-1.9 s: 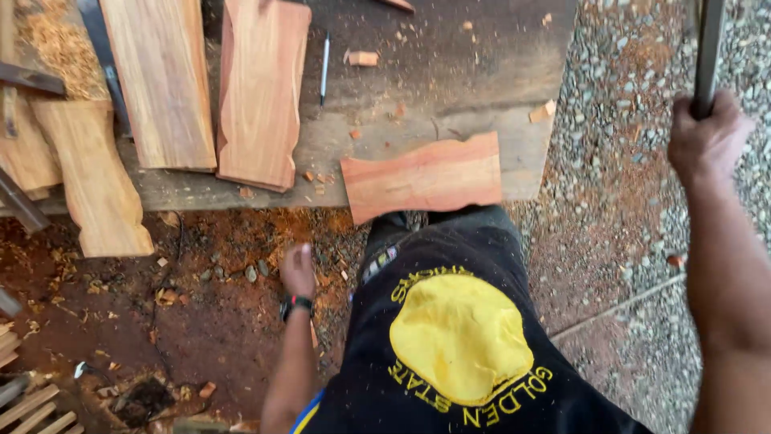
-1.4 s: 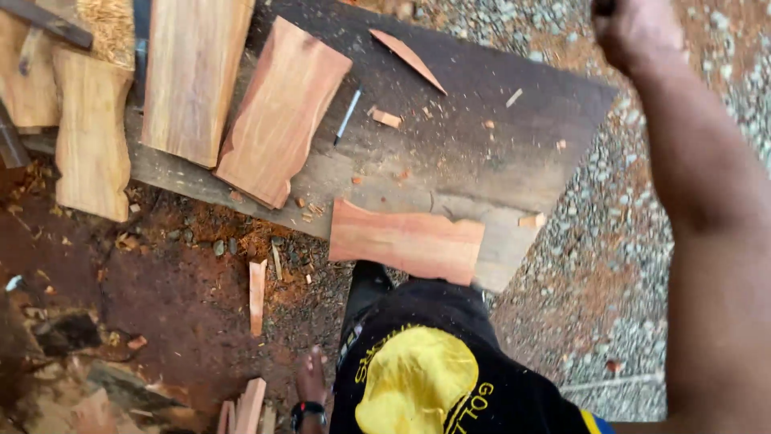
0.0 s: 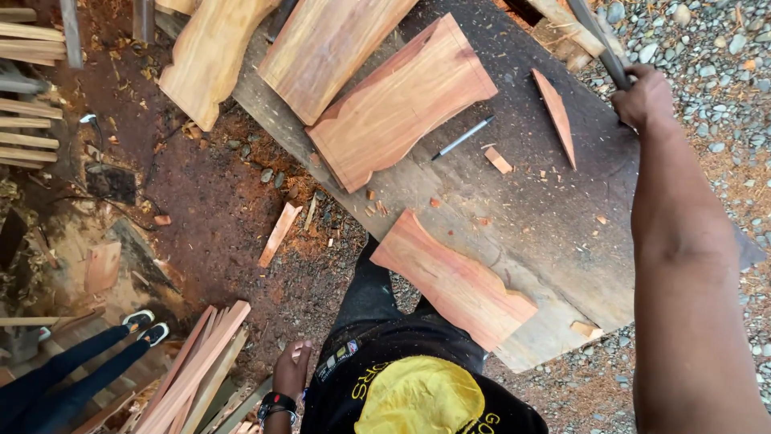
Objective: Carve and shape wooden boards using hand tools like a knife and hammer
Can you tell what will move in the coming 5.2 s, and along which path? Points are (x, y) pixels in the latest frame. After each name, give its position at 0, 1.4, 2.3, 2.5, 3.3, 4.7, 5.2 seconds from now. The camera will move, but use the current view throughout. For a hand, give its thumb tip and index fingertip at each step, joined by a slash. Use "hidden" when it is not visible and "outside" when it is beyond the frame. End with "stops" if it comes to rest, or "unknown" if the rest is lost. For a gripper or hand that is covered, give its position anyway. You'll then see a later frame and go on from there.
long dark metal file: (599, 42) (602, 101) hidden hidden hidden hidden hidden
wooden-handled knife: (283, 16) (283, 16) (540, 310) (566, 369) (571, 359) (573, 357) (550, 355)
left hand: (310, 337)/(307, 339) (298, 40)/(288, 28) (442, 316)/(455, 296) (452, 305)/(462, 267) (482, 282)/(479, 271) stops
right hand: (618, 99)/(621, 70) (439, 371)/(450, 372) (486, 324)/(518, 319) (555, 410)/(581, 390) (573, 395)/(568, 376) (582, 384)/(579, 368) (561, 385)/(549, 370)

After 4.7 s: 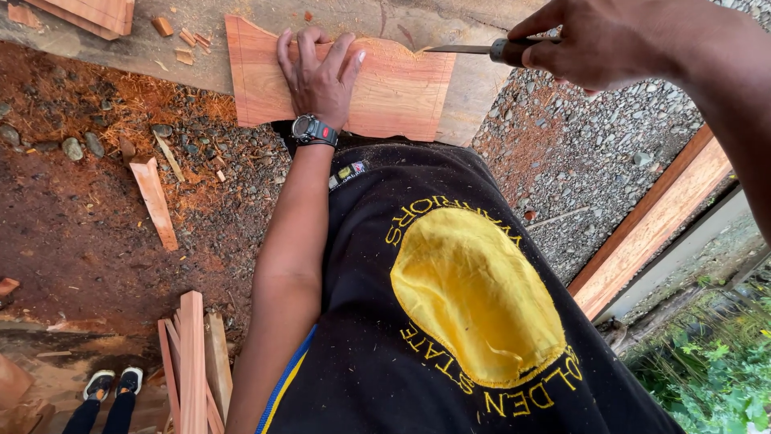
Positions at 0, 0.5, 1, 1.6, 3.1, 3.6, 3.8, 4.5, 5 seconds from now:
reddish carved wooden board: (349, 84) (346, 86) (349, 91) (344, 88) (364, 25) (374, 55) (391, 45) (395, 57) (401, 63)
wooden-handled knife: (496, 51) (480, 63) (477, 58) (448, 58) (488, 108) (514, 95) (512, 82) (532, 79) (554, 58)
left hand: (363, 48)/(351, 36) (360, 49)/(347, 37) (358, 53)/(346, 42) (358, 52)/(345, 38) (390, 104)/(333, 51) (420, 84)/(404, 85) (432, 74)/(411, 84) (295, 51)/(281, 33) outside
right hand: (520, 48)/(509, 45) (500, 57)/(479, 67) (465, 34)/(457, 52) (466, 61)/(472, 84) (494, 171)/(507, 141) (508, 163)/(529, 132) (505, 153)/(531, 120) (521, 139)/(554, 112) (522, 113)/(563, 86)

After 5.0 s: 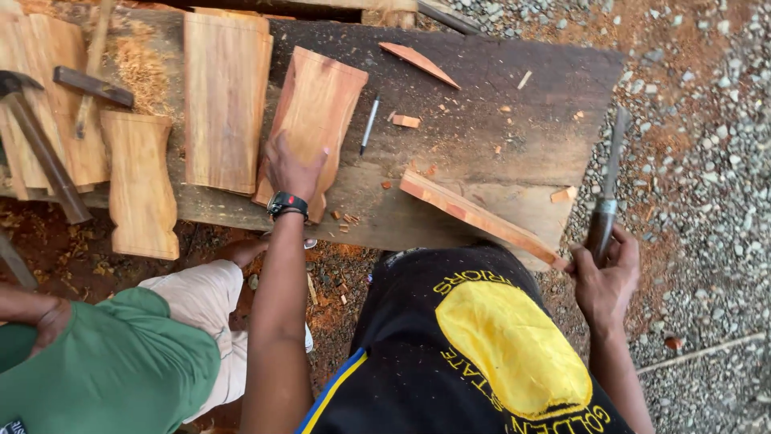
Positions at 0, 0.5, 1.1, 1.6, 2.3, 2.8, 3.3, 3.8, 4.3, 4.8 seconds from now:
reddish carved wooden board: (482, 219) (474, 219) (465, 207) (447, 202) stops
wooden-handled knife: (607, 201) (584, 184) (551, 171) (496, 152) (579, 185) (536, 282) (517, 258) (517, 259) (518, 256) (502, 243)
claw hammer: (40, 142) (18, 110) (40, 110) (204, 66) (721, 363) outside (646, 405) (582, 353) (597, 373) (552, 345)
left hand: (326, 150)/(286, 131) (108, 180)/(62, 185) (109, 177)/(99, 197) (255, 195)/(243, 189) (562, 222)/(607, 222) (582, 321)/(560, 291) (548, 274)/(541, 265) (549, 278)/(540, 268) (541, 275)/(544, 266) (525, 269)/(527, 257)
right hand: (578, 247)/(608, 226) (551, 230)/(584, 209) (523, 215)/(552, 200) (472, 182)/(468, 171) (578, 284)/(571, 265) (646, 407)/(663, 397) (616, 401)/(590, 390) (576, 360)/(550, 362) (595, 375)/(557, 363) (551, 333)/(530, 350)

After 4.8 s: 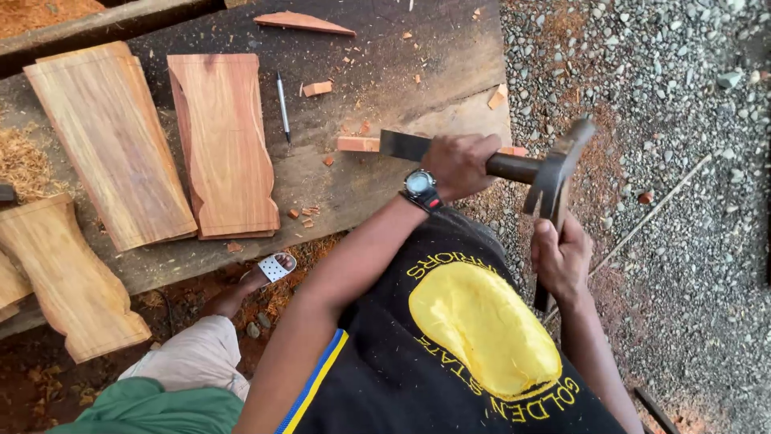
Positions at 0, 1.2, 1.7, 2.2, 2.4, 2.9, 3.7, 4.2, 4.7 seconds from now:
reddish carved wooden board: (383, 145) (383, 145) (383, 145) (383, 145) (383, 145) (442, 156) (415, 121) (391, 140) (384, 146)
wooden-handled knife: (464, 158) (470, 160) (468, 153) (459, 153) (461, 153) (428, 129) (494, 187) (486, 162) (481, 159)
claw hammer: (552, 211) (636, 229) (632, 237) (573, 198) (590, 221) (554, 171) (509, 109) (504, 116) (524, 148)
left hand: (496, 172)/(492, 158) (509, 162)/(489, 160) (501, 160)/(486, 157) (492, 156)/(480, 156) (487, 158)/(478, 155) (464, 128)/(453, 127) (522, 195)/(524, 183) (528, 165)/(523, 155) (523, 159)/(513, 161)
right hand: (546, 215)/(534, 242) (571, 227)/(579, 246) (570, 216)/(575, 237) (536, 213)/(542, 227) (542, 218)/(549, 232) (512, 174)/(530, 162) (499, 131)/(513, 122) (515, 156)/(521, 148) (506, 177)/(521, 185)

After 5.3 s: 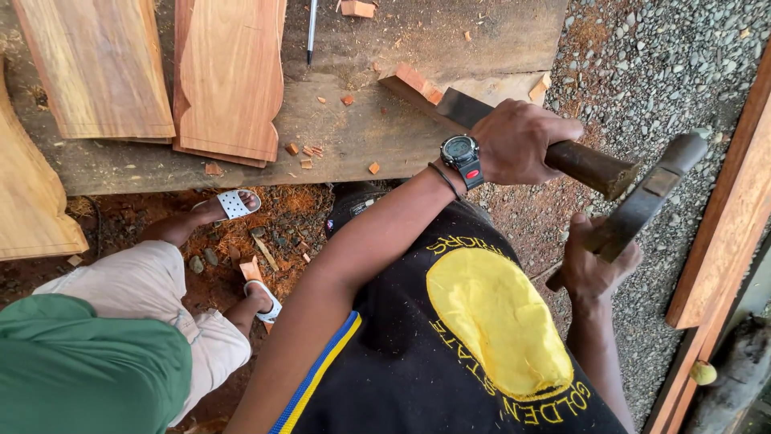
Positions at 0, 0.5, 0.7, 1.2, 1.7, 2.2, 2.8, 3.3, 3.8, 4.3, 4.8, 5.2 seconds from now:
reddish carved wooden board: (428, 100) (428, 100) (428, 100) (428, 100) (428, 100) (428, 100) (474, 139) (463, 100) (463, 119) (462, 133) (462, 129) (445, 120)
wooden-handled knife: (534, 145) (530, 143) (528, 139) (525, 140) (516, 143) (514, 140) (488, 50) (395, 27) (386, 62) (387, 80) (410, 53) (443, 133)
claw hammer: (626, 219) (660, 262) (631, 226) (605, 216) (618, 233) (587, 209) (555, 200) (557, 169) (554, 152) (544, 159) (543, 152) (539, 137)
left hand: (577, 155)/(557, 153) (565, 158)/(547, 155) (562, 155)/(545, 153) (548, 154)/(545, 150) (541, 154)/(537, 149) (536, 165)/(530, 152) (529, 57)/(527, 42) (430, 51)/(412, 21) (424, 77)/(393, 73) (438, 59)/(395, 69) (435, 71)/(419, 72) (466, 150)/(471, 139)
right hand: (589, 215)/(589, 242) (597, 228)/(595, 249) (587, 217)/(582, 234) (572, 216)/(572, 233) (575, 221)/(575, 242) (556, 218)/(565, 232) (521, 184)/(544, 199) (527, 155)/(540, 159) (524, 133)/(538, 141) (513, 148)/(531, 153) (524, 141)/(531, 136) (498, 130)/(513, 89)

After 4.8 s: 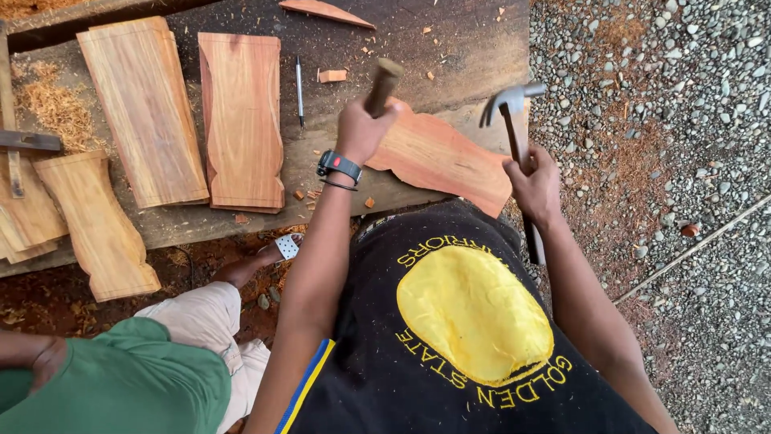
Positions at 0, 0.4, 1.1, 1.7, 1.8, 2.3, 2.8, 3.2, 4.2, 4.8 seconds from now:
reddish carved wooden board: (440, 157) (423, 151) (423, 151) (423, 151) (423, 151) (423, 151) (423, 151) (439, 149) stops
wooden-handled knife: (376, 101) (425, 163) (422, 155) (428, 150) (444, 153) (464, 159) (477, 126) (468, 105) (453, 97) (444, 95)
claw hammer: (520, 166) (491, 154) (470, 120) (142, 88) (83, 66) (91, 135) (105, 146) (105, 146) hidden hidden
left hand: (400, 111)/(390, 115) (449, 175)/(455, 164) (483, 73)/(486, 101) (132, 20)/(152, 17) (107, 52)/(122, 50) (105, 135)/(103, 131) (322, 100)/(320, 90) (388, 115)/(383, 111) stops
right hand: (507, 158)/(519, 152) (462, 153)/(476, 113) (445, 160)/(465, 146) (460, 164)/(476, 156) (479, 162)/(489, 162) (490, 192)/(494, 178) (496, 148)/(499, 130) (489, 106)/(481, 103) (474, 93)/(462, 93) (460, 89)/(454, 92)

